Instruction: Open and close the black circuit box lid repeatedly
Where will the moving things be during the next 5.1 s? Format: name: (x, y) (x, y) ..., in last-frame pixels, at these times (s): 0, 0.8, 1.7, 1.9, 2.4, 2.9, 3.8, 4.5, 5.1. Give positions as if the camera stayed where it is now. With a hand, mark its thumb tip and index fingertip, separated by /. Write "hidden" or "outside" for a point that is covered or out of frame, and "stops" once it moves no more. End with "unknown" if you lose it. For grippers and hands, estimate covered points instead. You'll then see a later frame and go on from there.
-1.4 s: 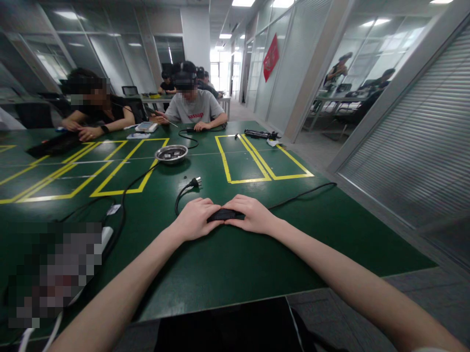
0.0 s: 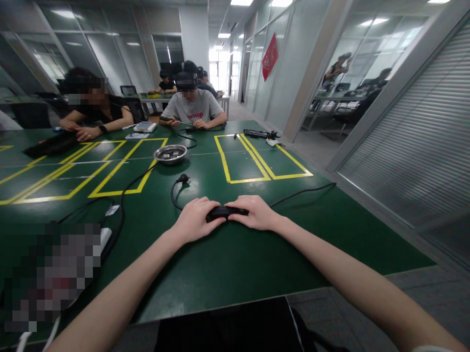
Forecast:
black circuit box lid: (223, 209) (269, 168) (291, 173) (295, 169) (289, 172) (288, 169) (283, 177) (245, 187) (225, 206)
black circuit box base: (223, 215) (268, 172) (289, 177) (294, 173) (287, 177) (285, 180) (289, 181) (245, 198) (225, 232)
circuit board with black power cord: (223, 212) (270, 170) (291, 175) (295, 171) (289, 175) (286, 176) (295, 174) (254, 191) (231, 211)
left hand: (224, 219)/(221, 212) (218, 209)/(223, 200) (220, 213)/(226, 208) (220, 214)/(225, 209) (220, 215)/(226, 210) (220, 217)/(227, 208) (219, 217)/(226, 206) (221, 216)/(227, 204) (223, 230)/(228, 209)
right hand: (228, 218)/(223, 209) (266, 175)/(271, 170) (282, 175)/(292, 172) (289, 173)/(301, 169) (284, 177)/(292, 173) (292, 172)/(295, 172) (288, 177)/(294, 172) (253, 198)/(249, 189) (235, 218)/(233, 207)

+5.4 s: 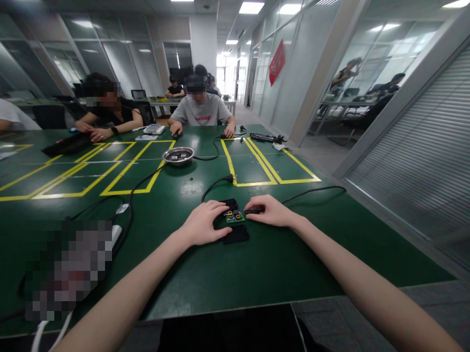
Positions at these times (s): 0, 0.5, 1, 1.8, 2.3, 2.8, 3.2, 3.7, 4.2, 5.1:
black circuit box lid: (229, 203) (227, 206) (227, 206) (227, 206) (227, 206) (227, 206) (227, 206) (226, 206) (229, 209) (230, 215)
circuit board with black power cord: (234, 216) (228, 220) (226, 217) (226, 215) (229, 229) (228, 224) stops
left hand: (229, 230)/(231, 210) (227, 226)/(230, 217) (223, 220)/(224, 209) (214, 201)/(202, 219) (219, 214)/(201, 223) (216, 212)/(206, 223) (214, 213)/(207, 223) (213, 209)/(212, 207) (215, 213)/(221, 200) (213, 217)/(219, 214)
right hand: (244, 217)/(245, 215) (238, 221)/(236, 221) (237, 218)/(235, 219) (239, 210)/(241, 215) (242, 216)/(258, 224) (242, 216)/(255, 224) (237, 214)/(243, 222) (238, 212)/(247, 220) (234, 210)/(234, 208) (235, 218)/(234, 215)

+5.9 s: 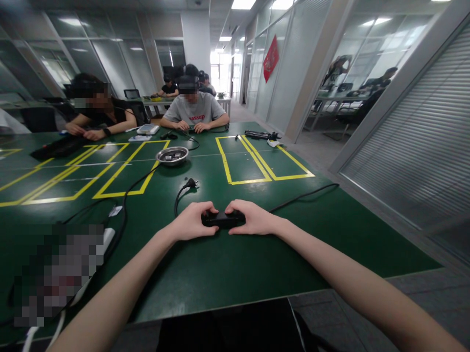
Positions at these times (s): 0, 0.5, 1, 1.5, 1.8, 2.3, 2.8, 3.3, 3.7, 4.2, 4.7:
black circuit box lid: (222, 217) (224, 216) (226, 214) (223, 214) (223, 212) (223, 216) (223, 213) (220, 208) (266, 175) (288, 172) (293, 170)
black circuit box base: (223, 225) (224, 221) (225, 219) (223, 220) (223, 218) (223, 222) (223, 218) (221, 215) (265, 179) (287, 176) (292, 174)
circuit board with black power cord: (223, 222) (225, 218) (226, 217) (223, 217) (223, 215) (223, 219) (223, 216) (221, 212) (266, 177) (287, 174) (293, 172)
left hand: (216, 229)/(216, 220) (218, 224)/(218, 219) (222, 222)/(220, 219) (223, 223)/(221, 216) (222, 221)/(221, 214) (224, 211)/(217, 224) (223, 224)/(217, 218) (220, 212)/(219, 209) (217, 213)/(221, 203) (219, 217)/(224, 210) (220, 218)/(225, 210)
right hand: (230, 234)/(227, 217) (229, 223)/(224, 216) (225, 224)/(223, 213) (224, 224)/(221, 213) (226, 224)/(220, 212) (232, 217)/(217, 214) (226, 224)/(217, 211) (229, 220)/(214, 207) (264, 181)/(267, 171) (284, 178)/(289, 171) (287, 176)/(296, 169)

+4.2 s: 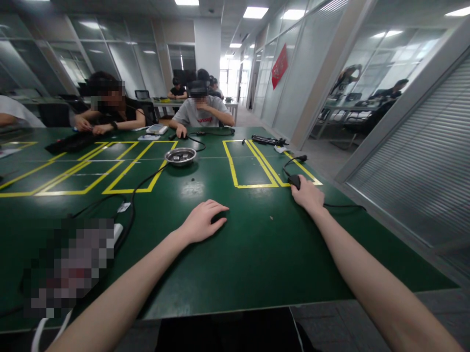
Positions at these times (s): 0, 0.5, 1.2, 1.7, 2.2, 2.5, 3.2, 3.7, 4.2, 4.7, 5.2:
black circuit box lid: (295, 179) (300, 177) (301, 178) (304, 176) (306, 180) (304, 180) (293, 181) (221, 226) (226, 222) (230, 211) (229, 210)
black circuit box base: (293, 183) (299, 181) (299, 182) (300, 187) (302, 188) (302, 188) (297, 187) (233, 236) (231, 244) (231, 250) (229, 245)
circuit board with black power cord: (294, 181) (299, 179) (300, 180) (299, 184) (304, 184) (308, 183) (301, 183) (235, 227) (245, 221) (243, 223) (226, 229)
left hand: (224, 220)/(229, 212) (224, 221)/(230, 213) (224, 222)/(230, 215) (224, 222)/(231, 215) (223, 222)/(231, 205) (223, 223)/(230, 208) (223, 223)/(230, 212) (234, 239)/(233, 221) (227, 255)/(235, 221) (225, 253)/(232, 220) (225, 242)/(232, 218)
right hand: (291, 185)/(295, 178) (293, 183)/(303, 176) (295, 183)/(301, 176) (308, 178)/(306, 178) (306, 181)/(308, 180) (299, 181)/(304, 181) (291, 186)/(297, 184) (235, 235)/(230, 224) (244, 228)/(242, 220) (246, 230)/(242, 219) (235, 229)/(235, 227)

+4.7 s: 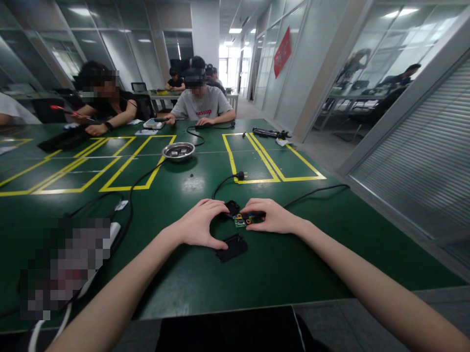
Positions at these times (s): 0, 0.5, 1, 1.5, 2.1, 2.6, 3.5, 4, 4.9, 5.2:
black circuit box lid: (231, 207) (230, 206) (230, 207) (224, 208) (224, 208) (224, 208) (222, 209) (227, 216) (228, 230) (227, 230)
black circuit box base: (232, 247) (230, 243) (231, 236) stops
circuit board with black power cord: (244, 220) (227, 226) (225, 221) (227, 227) (227, 234) stops
left hand: (226, 250)/(233, 216) (226, 239)/(232, 214) (228, 227)/(226, 215) (219, 211)/(204, 224) (219, 216)/(207, 229) (219, 217)/(209, 225) (219, 217)/(215, 207) (220, 217)/(215, 215) (223, 229)/(220, 225) (225, 231)/(223, 227)
right hand: (247, 226)/(243, 216) (236, 226)/(236, 224) (231, 222)/(231, 220) (241, 226)/(234, 225) (244, 232)/(242, 234) (245, 232)/(241, 231) (238, 213)/(232, 203) (236, 218)/(230, 211) (240, 241)/(238, 235) (237, 243)/(239, 237)

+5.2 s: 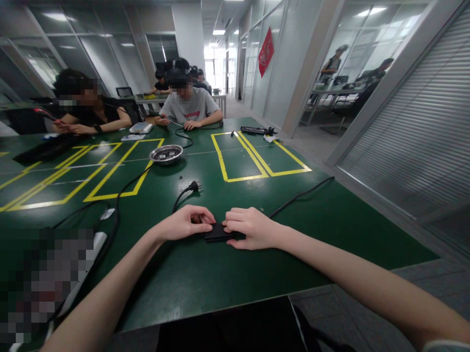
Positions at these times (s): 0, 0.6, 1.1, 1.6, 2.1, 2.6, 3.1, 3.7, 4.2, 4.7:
black circuit box lid: (217, 230) (223, 220) (221, 220) (223, 218) (221, 223) (221, 216) (220, 217) (241, 188) (282, 169) (296, 165)
black circuit box base: (218, 238) (223, 226) (221, 226) (223, 224) (221, 230) (221, 222) (220, 223) (241, 193) (280, 173) (294, 169)
circuit board with black power cord: (218, 234) (223, 223) (221, 223) (223, 221) (221, 227) (221, 219) (220, 220) (241, 191) (281, 171) (295, 167)
left hand: (215, 231)/(213, 227) (219, 229)/(222, 223) (220, 230)/(222, 216) (221, 229)/(221, 219) (222, 221)/(211, 235) (222, 226)/(216, 218) (224, 226)/(221, 218) (214, 211)/(219, 198) (217, 219)/(222, 213) (219, 220)/(223, 214)
right hand: (229, 242)/(230, 235) (226, 229)/(227, 223) (224, 228)/(227, 222) (225, 228)/(224, 219) (229, 229)/(224, 225) (227, 225)/(221, 214) (228, 226)/(221, 215) (242, 197)/(236, 180) (278, 171)/(282, 163) (291, 169)/(301, 163)

